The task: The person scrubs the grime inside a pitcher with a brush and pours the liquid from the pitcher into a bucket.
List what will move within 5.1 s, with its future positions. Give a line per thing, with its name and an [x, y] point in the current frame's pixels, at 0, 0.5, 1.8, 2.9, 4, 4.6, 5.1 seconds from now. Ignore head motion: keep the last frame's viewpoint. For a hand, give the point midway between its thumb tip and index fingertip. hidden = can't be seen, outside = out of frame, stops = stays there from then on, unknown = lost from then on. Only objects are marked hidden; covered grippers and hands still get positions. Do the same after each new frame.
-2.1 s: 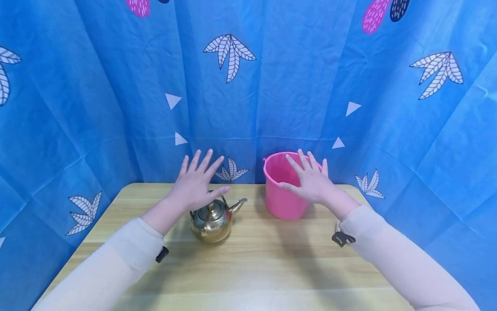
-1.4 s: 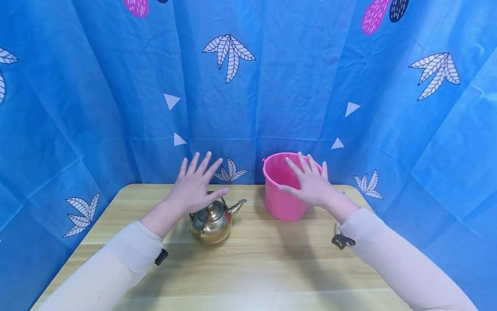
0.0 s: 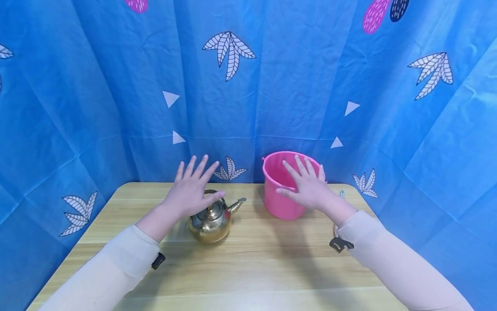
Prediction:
left hand: [217, 178] [217, 181] [207, 187] [203, 193] [195, 195] [190, 194] [186, 195]

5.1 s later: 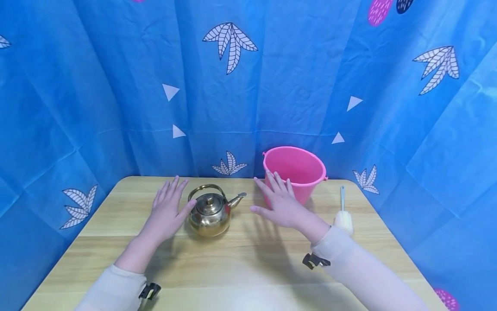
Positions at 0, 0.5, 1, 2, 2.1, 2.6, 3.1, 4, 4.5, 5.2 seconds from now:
left hand: [186, 190] [185, 193] [182, 194] [179, 195] [179, 196] [179, 197] [179, 197] [183, 199] [183, 200] [187, 201]
right hand: [249, 193] [245, 194] [238, 195] [225, 194] [223, 194] [218, 195] [215, 195] [207, 195] [202, 195] [199, 195]

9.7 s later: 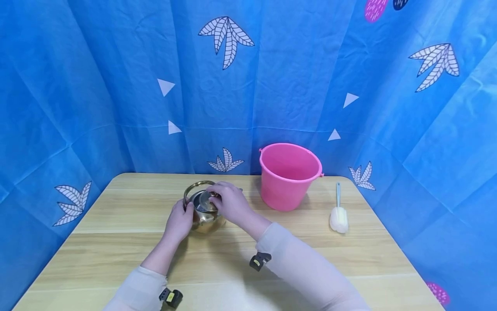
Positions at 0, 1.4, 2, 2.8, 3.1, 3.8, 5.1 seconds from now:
round brass teapot lid with knob: [210, 201] [226, 206] [236, 207] [245, 209] [250, 209] [263, 211] [279, 222]
right hand: [204, 194] [219, 201] [229, 202] [239, 204] [243, 205] [256, 207] [273, 218]

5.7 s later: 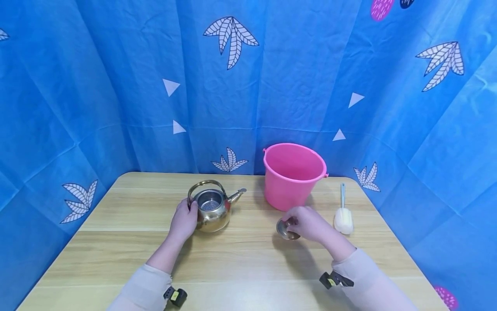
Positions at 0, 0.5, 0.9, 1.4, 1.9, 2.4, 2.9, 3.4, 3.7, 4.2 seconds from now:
round brass teapot lid with knob: [288, 229] [291, 234] [292, 238] [293, 243] stops
right hand: [284, 226] [287, 232] [287, 237] [290, 241] [291, 244] [292, 245] [292, 245] [291, 244] [291, 243] [289, 239]

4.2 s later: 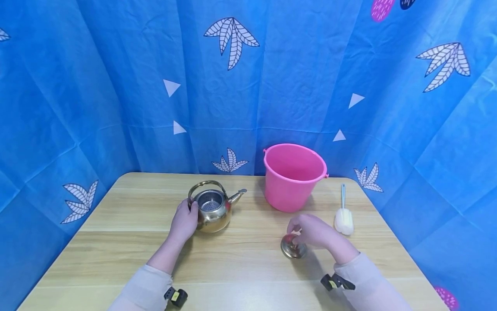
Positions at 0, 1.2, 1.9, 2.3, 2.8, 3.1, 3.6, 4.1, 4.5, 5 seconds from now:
right hand: [289, 240] [282, 230] [277, 225] [274, 223] [270, 222] [267, 221] [263, 219] [258, 216] [256, 214] [251, 212]

